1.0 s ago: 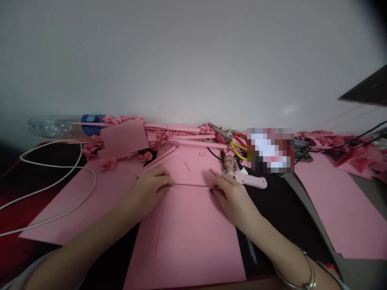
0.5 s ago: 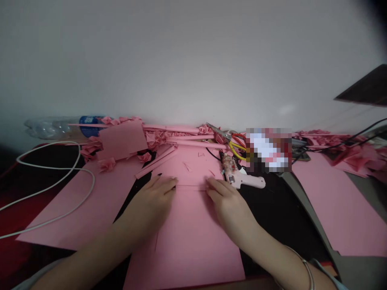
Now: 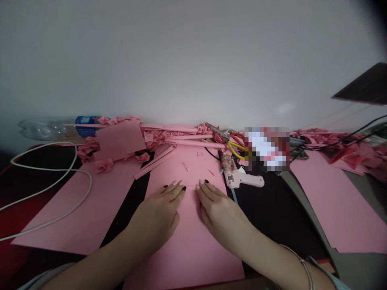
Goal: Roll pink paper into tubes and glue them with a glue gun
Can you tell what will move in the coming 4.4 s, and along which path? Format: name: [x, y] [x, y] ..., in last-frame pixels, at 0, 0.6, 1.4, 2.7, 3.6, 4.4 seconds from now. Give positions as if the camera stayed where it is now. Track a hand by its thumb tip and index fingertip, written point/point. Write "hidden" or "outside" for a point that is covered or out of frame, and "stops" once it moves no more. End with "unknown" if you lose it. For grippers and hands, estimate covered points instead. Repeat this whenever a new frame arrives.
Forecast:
pink paper sheet / rolled tube: [189, 217] [190, 218] [191, 213] [190, 211] stops
left hand: [173, 207]/[186, 189] [170, 193]/[169, 202] [168, 185]/[176, 189] [167, 191]/[169, 198] [172, 192]/[174, 196] [170, 196]/[172, 200]
right hand: [203, 203]/[196, 187] [215, 189]/[209, 193] [216, 187]/[208, 191] [215, 190]/[208, 192] [211, 196]/[204, 195] [213, 197]/[206, 198]

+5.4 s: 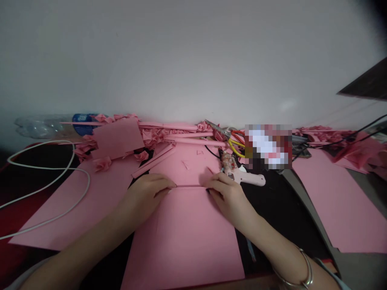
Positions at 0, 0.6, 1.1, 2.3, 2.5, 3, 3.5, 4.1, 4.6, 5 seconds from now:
pink paper sheet / rolled tube: [189, 206] [184, 207] [189, 205] [187, 203] [186, 202] [187, 202] [187, 199] stops
left hand: [169, 185]/[175, 189] [174, 204]/[190, 191] [167, 200]/[169, 203] [180, 203]/[189, 191] [177, 202]/[187, 191] [165, 190]/[163, 201] [164, 184]/[169, 186] [162, 190]/[170, 196] [172, 195]/[175, 199] [171, 185]/[174, 190]
right hand: [213, 188]/[203, 188] [189, 214]/[186, 189] [212, 198]/[207, 190] [193, 211]/[191, 187] [195, 207]/[190, 188] [212, 188]/[207, 194] [217, 188]/[208, 188] [214, 192]/[203, 195] [203, 191]/[196, 192] [211, 189]/[205, 190]

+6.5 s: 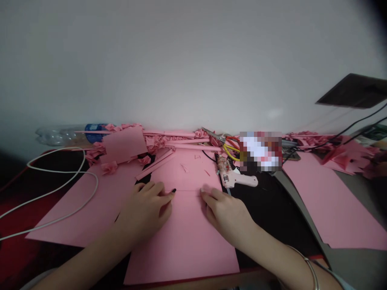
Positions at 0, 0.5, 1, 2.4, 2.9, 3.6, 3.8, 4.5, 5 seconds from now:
pink paper sheet / rolled tube: [187, 198] [186, 199] [188, 192] [187, 186] [187, 185] [187, 187] stops
left hand: [169, 199]/[171, 202] [161, 196]/[159, 203] [165, 187]/[171, 191] [169, 192]/[179, 188] [171, 181]/[169, 188] [166, 182]/[172, 194] unknown
right hand: [207, 204]/[201, 194] [216, 201]/[211, 200] [212, 189]/[208, 191] [204, 198]/[194, 185] [207, 186]/[201, 186] [204, 192]/[200, 192] [202, 200]/[197, 190] [209, 202]/[203, 190] [212, 189]/[207, 193]

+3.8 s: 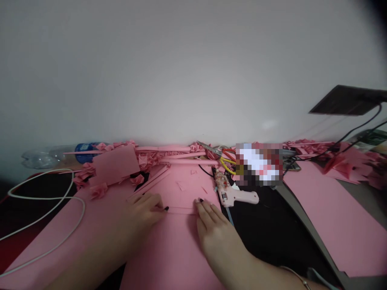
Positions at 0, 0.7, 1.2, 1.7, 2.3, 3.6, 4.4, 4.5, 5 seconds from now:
pink paper sheet / rolled tube: [182, 210] [184, 211] [184, 209] [183, 203] [171, 197] [176, 203] stops
pale pink hot glue gun: [227, 192] [227, 192] [227, 192] [227, 192] [225, 193] [204, 210] [205, 201] [206, 199] [208, 192]
right hand: [199, 223]/[194, 212] [207, 225]/[200, 211] [209, 210]/[205, 214] [210, 205]/[199, 201] [242, 200]/[229, 182] [206, 223]/[205, 223] [205, 210]/[208, 221] [205, 207]/[208, 219] [205, 200]/[211, 214]

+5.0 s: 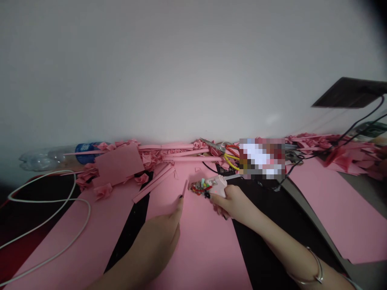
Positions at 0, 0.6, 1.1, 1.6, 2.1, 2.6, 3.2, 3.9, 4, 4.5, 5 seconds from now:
pale pink hot glue gun: [215, 188] [215, 184] [217, 185] [211, 206] [211, 208] [209, 214] [208, 225] [207, 231] [207, 231] [209, 225] [209, 224]
right hand: [212, 196]/[218, 210] [211, 191]/[219, 207] [214, 192]/[220, 208] [213, 216]/[219, 228] [212, 218]/[218, 230] [212, 225]/[219, 235] [212, 237]/[215, 241] [214, 246]/[215, 248] [214, 246]/[215, 248] [214, 237]/[215, 241] [214, 239]/[215, 242]

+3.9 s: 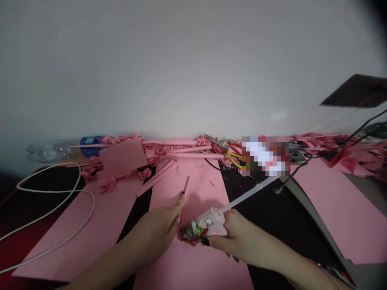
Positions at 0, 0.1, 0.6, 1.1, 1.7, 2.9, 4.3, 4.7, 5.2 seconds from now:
pale pink hot glue gun: [208, 226] [208, 226] [210, 220] [210, 220] [209, 227] [210, 223] [212, 209] [215, 206] [213, 205]
right hand: [214, 241]/[215, 243] [214, 241]/[215, 243] [215, 232]/[215, 236] [215, 234]/[216, 237] [214, 237]/[213, 240] [213, 233]/[207, 236] [213, 220]/[216, 226] [213, 217]/[217, 222] [213, 215]/[216, 220]

